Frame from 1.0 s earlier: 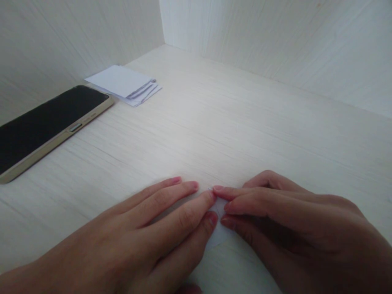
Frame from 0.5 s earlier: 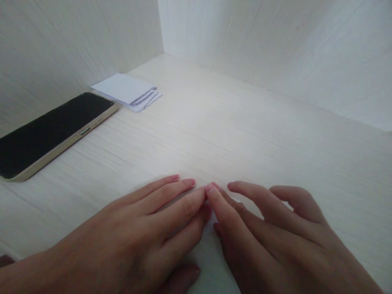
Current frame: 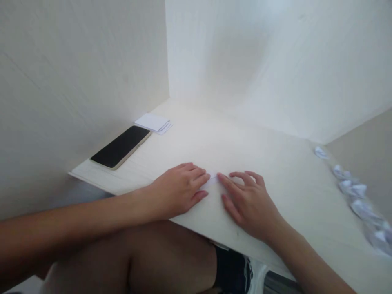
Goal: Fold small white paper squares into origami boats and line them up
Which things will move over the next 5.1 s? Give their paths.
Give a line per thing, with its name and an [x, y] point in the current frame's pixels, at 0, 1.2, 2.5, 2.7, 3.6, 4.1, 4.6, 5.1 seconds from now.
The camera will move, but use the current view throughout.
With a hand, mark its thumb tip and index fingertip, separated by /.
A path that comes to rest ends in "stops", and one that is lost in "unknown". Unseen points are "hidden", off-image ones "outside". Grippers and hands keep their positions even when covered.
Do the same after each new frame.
small folded white paper: [213, 180] [209, 177] [194, 146] [195, 148] [196, 151] stops
left hand: [209, 193]/[211, 178] [223, 168]/[219, 162] [200, 153]/[195, 149] [200, 156]/[196, 151] [199, 157]/[191, 155] [199, 157]/[189, 156] [201, 159]/[195, 160] [203, 159]/[197, 155]
right hand: [224, 193]/[218, 175] [212, 191]/[219, 177] [198, 150]/[196, 143] [202, 152]/[200, 145] [200, 157]/[201, 150] [200, 156]/[201, 151] [202, 155]/[203, 154] [202, 156]/[201, 151]

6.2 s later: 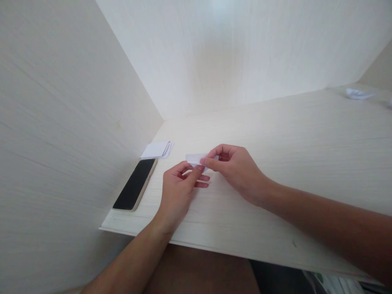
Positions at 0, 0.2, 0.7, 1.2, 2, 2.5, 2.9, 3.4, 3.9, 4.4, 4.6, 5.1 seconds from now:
left hand: [208, 162]/[204, 168] [206, 164]/[203, 169] [205, 161]/[199, 169] [203, 162]/[202, 168] [202, 162]/[203, 167] [197, 159]/[199, 166] [193, 159]/[188, 165] [198, 164]/[199, 161] [198, 165]/[195, 158] [199, 165]/[193, 153] [201, 167]/[192, 153] [199, 165]/[195, 158]
right hand: [201, 159]/[206, 160] [201, 161]/[206, 154] [203, 163]/[206, 156] [203, 163]/[204, 159] [203, 162]/[203, 158] [206, 160]/[209, 157] [208, 159]/[216, 150] [205, 160]/[199, 163] [204, 161]/[202, 163] stops

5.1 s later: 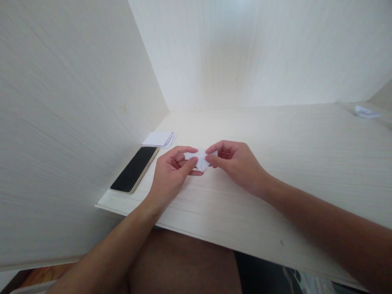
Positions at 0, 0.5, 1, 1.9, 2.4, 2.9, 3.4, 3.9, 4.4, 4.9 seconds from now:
small folded white paper: [202, 160] [199, 159] [198, 161] [200, 162] [199, 164] [199, 165] [199, 164] [195, 157] [194, 151] [193, 153]
left hand: [202, 158]/[198, 151] [202, 163]/[198, 152] [203, 166]/[200, 155] [201, 162]/[199, 151] [203, 166]/[204, 160] [201, 166]/[199, 161] [199, 165]/[197, 164] [191, 157]/[188, 150] [184, 150]/[181, 148] [182, 148]/[178, 144]
right hand: [205, 157]/[206, 156] [202, 161]/[201, 155] [202, 162]/[199, 157] [202, 159]/[201, 156] [203, 159]/[202, 158] [207, 166]/[199, 165] [206, 164]/[203, 167] [207, 156]/[202, 158] [210, 152]/[204, 150] [210, 153]/[205, 153]

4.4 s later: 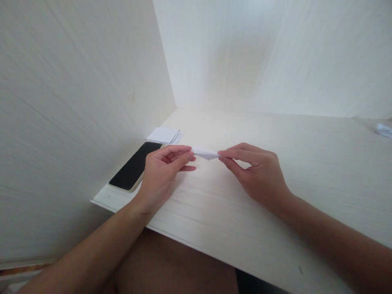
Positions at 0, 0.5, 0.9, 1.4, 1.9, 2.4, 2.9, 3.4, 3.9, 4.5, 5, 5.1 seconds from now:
small folded white paper: [206, 154] [204, 155] [209, 161] [215, 174] [217, 180] [222, 174] [217, 169] [214, 171] [208, 161] [204, 161] [209, 169] [209, 170]
left hand: [195, 152]/[192, 149] [193, 149]/[188, 144] [200, 160]/[204, 145] [205, 169]/[210, 167] [213, 173]/[219, 172] [215, 158]/[217, 163] [207, 154]/[209, 163] [204, 158]/[204, 163] [198, 151]/[198, 155] [206, 164]/[206, 158] [208, 169]/[210, 170] [208, 170]/[210, 171]
right hand: [223, 156]/[216, 154] [223, 158]/[217, 157] [216, 162]/[217, 166] [215, 173]/[221, 180] [218, 178]/[222, 183] [224, 179]/[221, 188] [223, 176]/[226, 183] [218, 174]/[223, 181] [217, 157]/[220, 166] [224, 161]/[221, 164] [213, 172]/[210, 172] [213, 172]/[211, 172]

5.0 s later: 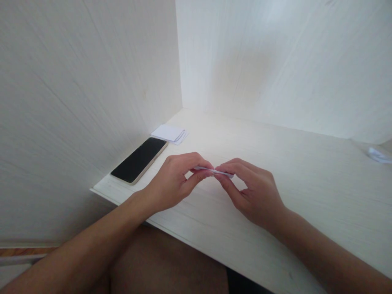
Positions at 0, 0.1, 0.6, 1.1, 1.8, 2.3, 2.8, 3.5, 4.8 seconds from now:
small folded white paper: [213, 171] [213, 173] [211, 178] [209, 183] [210, 164] [216, 172] [214, 169] [220, 172] [221, 170]
left hand: [213, 171]/[214, 173] [212, 172]/[213, 173] [213, 175]/[211, 180] [210, 172]/[203, 177] [217, 156]/[206, 169] [223, 173]/[207, 183] [216, 175]/[205, 186] [222, 179]/[223, 169] [223, 168]/[220, 162]
right hand: [218, 175]/[214, 174] [217, 175]/[214, 175] [216, 177]/[215, 182] [214, 177]/[216, 188] [216, 164]/[219, 178] [220, 162]/[223, 168] [214, 171]/[220, 172] [217, 171]/[226, 172] [224, 164]/[228, 164]

